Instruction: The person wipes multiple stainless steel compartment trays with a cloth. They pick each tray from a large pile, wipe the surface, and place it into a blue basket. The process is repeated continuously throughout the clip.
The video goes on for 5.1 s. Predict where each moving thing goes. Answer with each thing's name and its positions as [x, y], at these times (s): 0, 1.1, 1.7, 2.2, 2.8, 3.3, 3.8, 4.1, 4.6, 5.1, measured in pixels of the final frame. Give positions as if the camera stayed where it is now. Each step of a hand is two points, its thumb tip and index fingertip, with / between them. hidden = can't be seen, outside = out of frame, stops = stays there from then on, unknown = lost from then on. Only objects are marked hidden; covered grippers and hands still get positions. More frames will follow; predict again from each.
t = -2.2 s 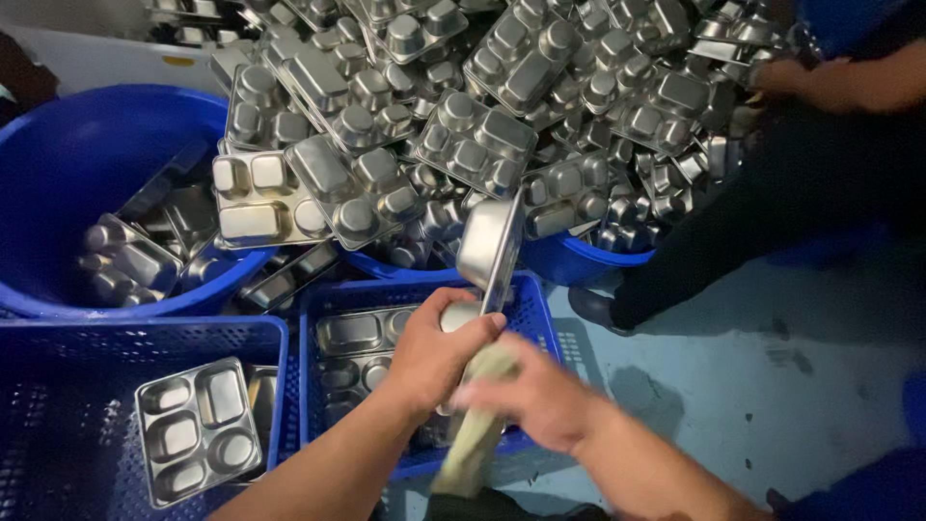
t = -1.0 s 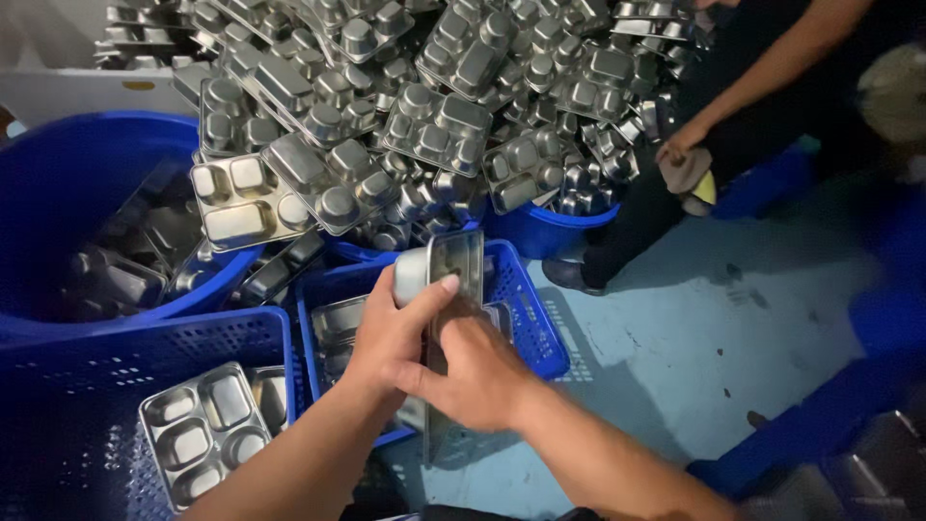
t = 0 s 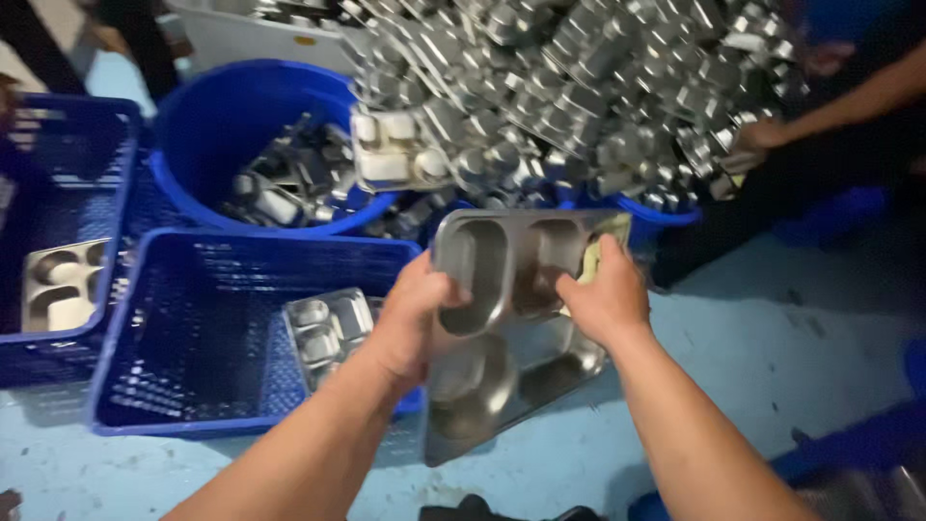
stainless steel compartment tray: [514, 321] [364, 277] [344, 276] [368, 270] [372, 287] [339, 246] [451, 298] [506, 328] [420, 300] [305, 252]
pale yellow cloth: [598, 253] [387, 324] [464, 362] [455, 332] [498, 276] [376, 240] [527, 228] [595, 302] [529, 270] [446, 306]
left hand: [457, 292]/[490, 255] [374, 317]/[378, 242] [254, 246]/[290, 263] [318, 231]/[360, 257] [345, 251]/[373, 279] [337, 222]/[357, 246] [439, 288]/[456, 303] [468, 285]/[495, 325] [419, 284]/[427, 321] [248, 220]/[289, 251]
right hand: [558, 272]/[590, 253] [374, 262]/[365, 256] [453, 321]/[456, 321] [452, 324]/[459, 310] [513, 235]/[499, 245] [375, 242]/[349, 243] [527, 199]/[513, 213] [600, 261]/[555, 263] [526, 278]/[515, 279] [444, 291]/[434, 302]

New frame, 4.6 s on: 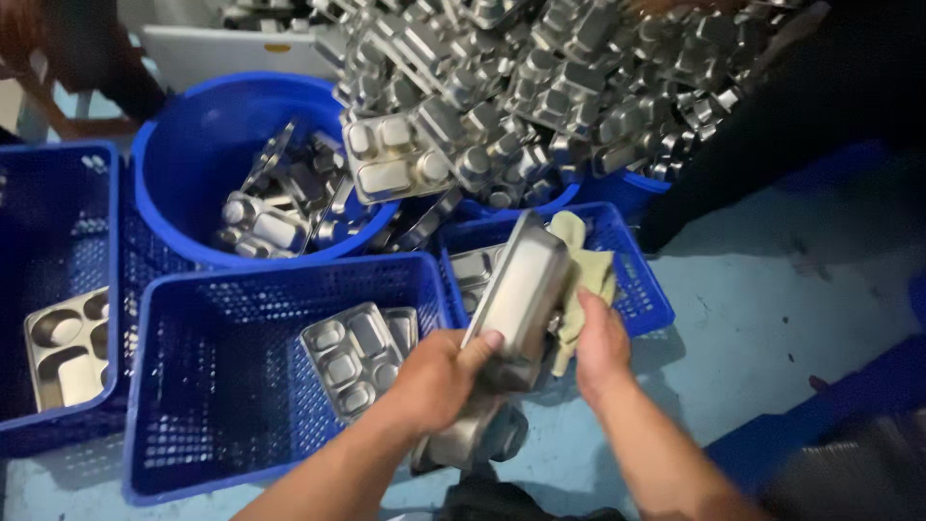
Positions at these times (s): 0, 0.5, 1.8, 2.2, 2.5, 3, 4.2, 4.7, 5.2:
stainless steel compartment tray: [499, 347] [399, 314] [341, 335] [361, 327] [369, 308] [431, 343] [428, 367] [352, 363] [339, 380]
pale yellow cloth: [582, 282] [504, 331] [464, 368] [447, 373] [413, 362] [372, 346] [453, 328] [366, 455] [410, 448]
left hand: [499, 335]/[507, 366] [303, 289]/[348, 310] [254, 314]/[307, 316] [255, 319]/[316, 321] [278, 318]/[337, 316] [367, 264]/[379, 259] [373, 407]/[345, 347] [313, 355]/[279, 314] [281, 410]/[277, 398]
right hand: [582, 293]/[565, 291] [502, 318]/[488, 326] [465, 355]/[455, 363] [473, 341]/[450, 332] [424, 320]/[412, 315] [351, 332]/[352, 320] [478, 366]/[470, 353] [360, 439]/[340, 424] [397, 418]/[399, 422]

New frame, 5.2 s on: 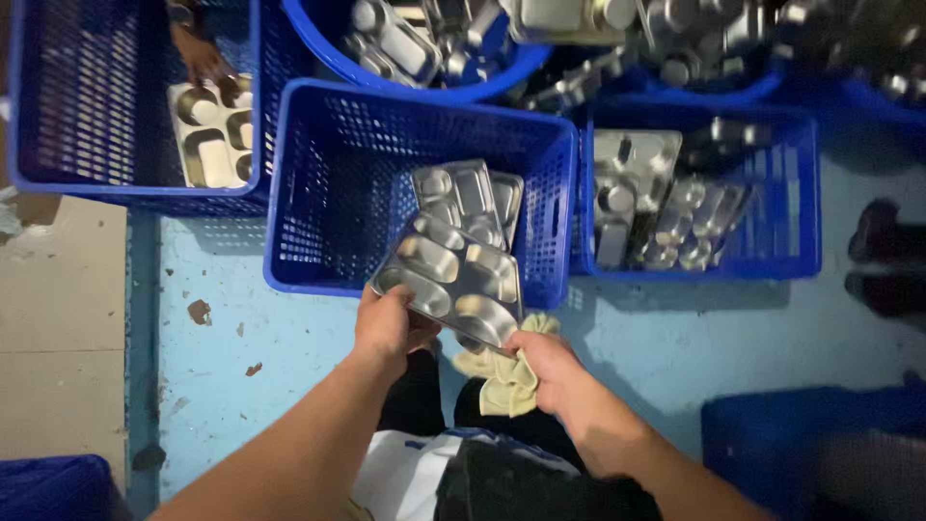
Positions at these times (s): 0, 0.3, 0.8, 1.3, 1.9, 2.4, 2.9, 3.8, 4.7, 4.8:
stainless steel compartment tray: [451, 282] [476, 261] [461, 250] stops
pale yellow cloth: [509, 373] [550, 351] [604, 366] [692, 334] [746, 360] [741, 378] [718, 362] [666, 327] [701, 284] [696, 258]
left hand: [408, 296]/[403, 282] [443, 359]/[443, 312] [575, 315]/[551, 319] [716, 322]/[656, 301] [746, 323]/[735, 326] [746, 316]/[734, 320] [710, 369]/[687, 348] [669, 312]/[670, 307] [712, 285]/[697, 265] [710, 264]/[696, 244]
right hand: [505, 341]/[504, 345] [546, 336]/[554, 334] [592, 351]/[590, 348] [707, 353]/[684, 336] [754, 348]/[741, 333] [751, 352]/[738, 300] [757, 349]/[760, 333] [742, 335]/[721, 358] [723, 276]/[698, 266] [718, 257]/[704, 250]

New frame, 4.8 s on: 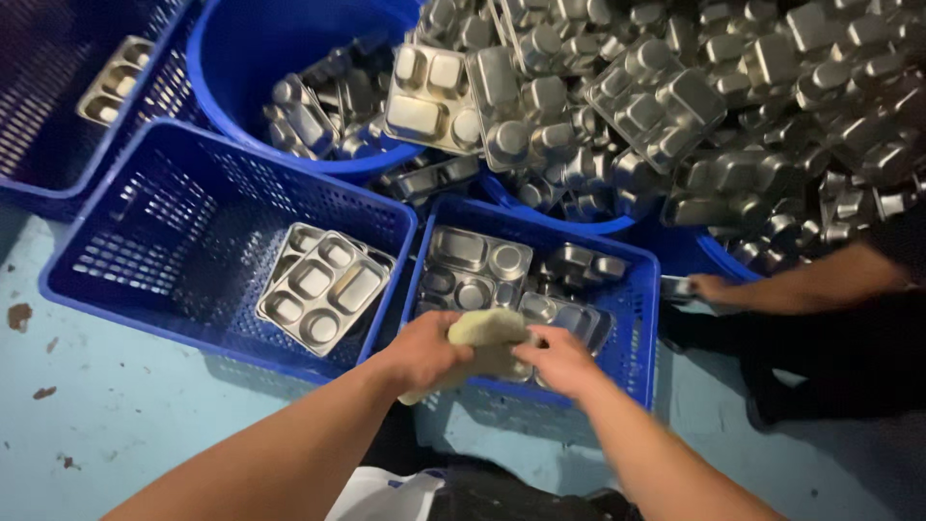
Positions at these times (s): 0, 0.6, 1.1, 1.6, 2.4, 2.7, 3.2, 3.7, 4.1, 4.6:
pale yellow cloth: [482, 344] [539, 317] [542, 361] [586, 343] [558, 336] [564, 321] [582, 404] [559, 408] [579, 324] [573, 325]
stainless steel compartment tray: [453, 297] [453, 297] [453, 297] [453, 297] [453, 297] [453, 297] [453, 297] [470, 295] [506, 267] [637, 264]
left hand: [471, 354]/[474, 329] [534, 338]/[519, 293] [555, 338]/[552, 323] [604, 356]/[597, 321] [605, 381]/[591, 319] [552, 351]/[543, 332] [523, 368]/[494, 352] [494, 293]/[457, 274] [530, 317]/[494, 284] [563, 236]/[558, 246]
right hand: [512, 348]/[513, 339] [554, 301]/[519, 305] [585, 322]/[577, 337] [615, 318]/[571, 329] [589, 298]/[552, 317] [586, 308]/[550, 313] [601, 385]/[572, 382] [587, 401]/[567, 400] [571, 320]/[558, 325] [564, 286]/[535, 267]

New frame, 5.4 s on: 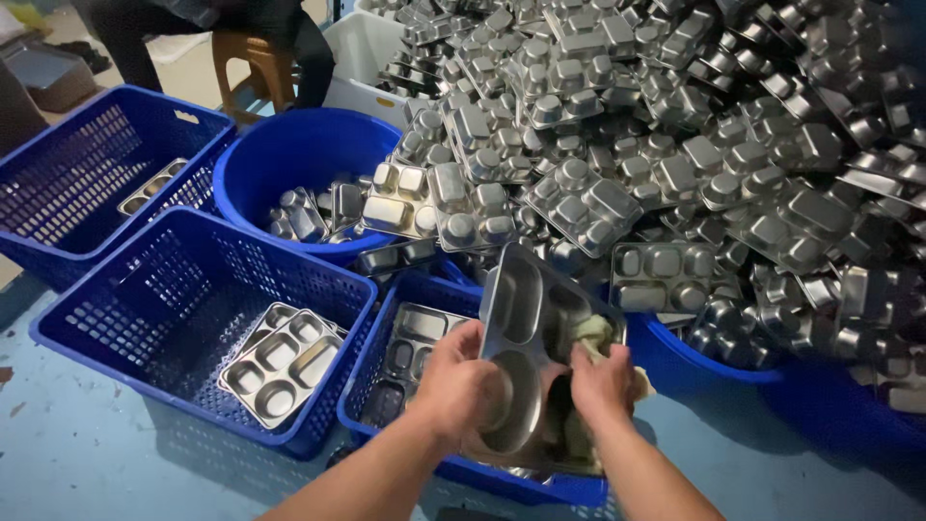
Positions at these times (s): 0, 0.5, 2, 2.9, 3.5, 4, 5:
pale yellow cloth: [600, 347] [606, 396] [390, 392] [386, 282] [301, 310] [418, 316] [594, 425]
stainless steel compartment tray: [547, 362] [571, 392] [308, 346] [266, 332] [253, 307] [309, 275] [519, 362]
left hand: [495, 375]/[506, 348] [519, 421]/[518, 383] [315, 394]/[364, 307] [341, 285]/[354, 302] [290, 230]/[324, 255] [350, 289]/[367, 264] [523, 276]/[552, 309]
right hand: [579, 341]/[606, 348] [565, 400]/[565, 385] [415, 306]/[406, 309] [362, 314]/[376, 287] [291, 285]/[299, 257] [487, 310]/[457, 287] [588, 432]/[586, 424]

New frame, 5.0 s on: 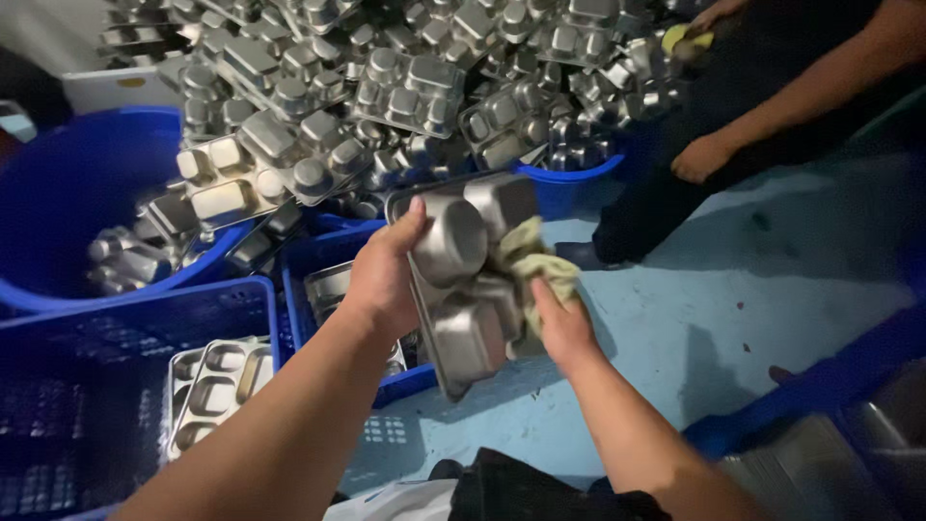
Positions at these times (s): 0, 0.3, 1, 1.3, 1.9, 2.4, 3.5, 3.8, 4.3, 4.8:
pale yellow cloth: [538, 278] [527, 298] [503, 297] [517, 334] [497, 345] [561, 272] [302, 426] [278, 487] [323, 499] [314, 476]
stainless steel compartment tray: [466, 278] [472, 312] [450, 395] [428, 337] [417, 301] [493, 340] [198, 386] [173, 453] [184, 367] [184, 367]
left hand: [420, 202]/[462, 215] [489, 257]/[494, 286] [508, 337]/[493, 350] [404, 219]/[430, 253] [331, 205]/[355, 215] [515, 293]/[508, 329] [188, 394]/[151, 379] outside/[149, 507] [179, 503]/[168, 475] [238, 469]/[222, 450]
right hand: [537, 286]/[531, 281] [553, 271]/[523, 265] [517, 277]/[483, 301] [508, 307]/[483, 313] [505, 329]/[491, 341] [581, 245]/[535, 244] [289, 390]/[292, 390] [270, 443]/[278, 447] [313, 470]/[317, 477] [310, 449]/[315, 442]

